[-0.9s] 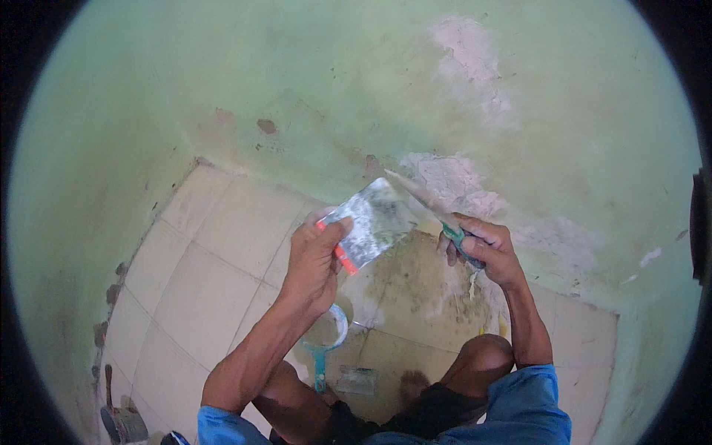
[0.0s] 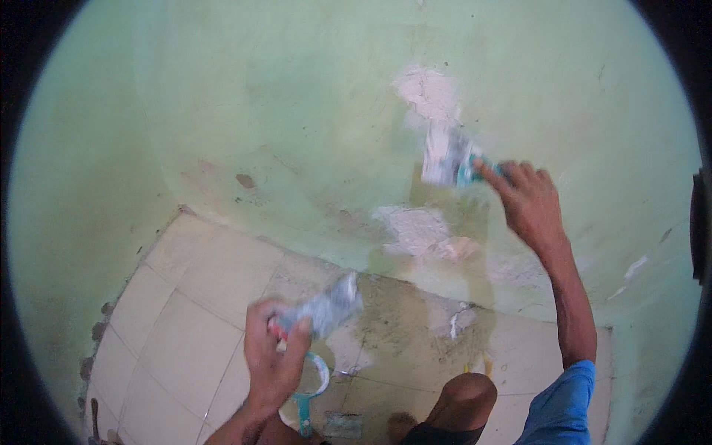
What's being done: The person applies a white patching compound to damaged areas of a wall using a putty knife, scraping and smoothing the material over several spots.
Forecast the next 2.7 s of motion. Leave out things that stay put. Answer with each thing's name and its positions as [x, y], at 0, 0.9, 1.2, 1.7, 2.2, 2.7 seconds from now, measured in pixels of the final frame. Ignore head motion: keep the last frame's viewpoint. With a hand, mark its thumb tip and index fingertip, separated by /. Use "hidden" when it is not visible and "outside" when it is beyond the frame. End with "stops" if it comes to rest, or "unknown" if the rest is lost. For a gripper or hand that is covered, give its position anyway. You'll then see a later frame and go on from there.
putty knife with teal handle: [458, 164] [482, 81] [496, 125] [466, 96] [472, 106] [424, 126]
flat metal scraper with red grip: [320, 310] [331, 355] [322, 364] [325, 355] [314, 356] [302, 350]
left hand: [299, 323]/[285, 310] [313, 366]/[304, 353] [306, 373]/[296, 359] [311, 366]/[302, 354] [300, 364]/[289, 353] [287, 359]/[276, 350]
right hand: [510, 191]/[481, 164] [507, 121]/[495, 94] [521, 159]/[506, 133] [512, 109]/[482, 95] [468, 143]/[477, 114] [414, 165]/[428, 133]

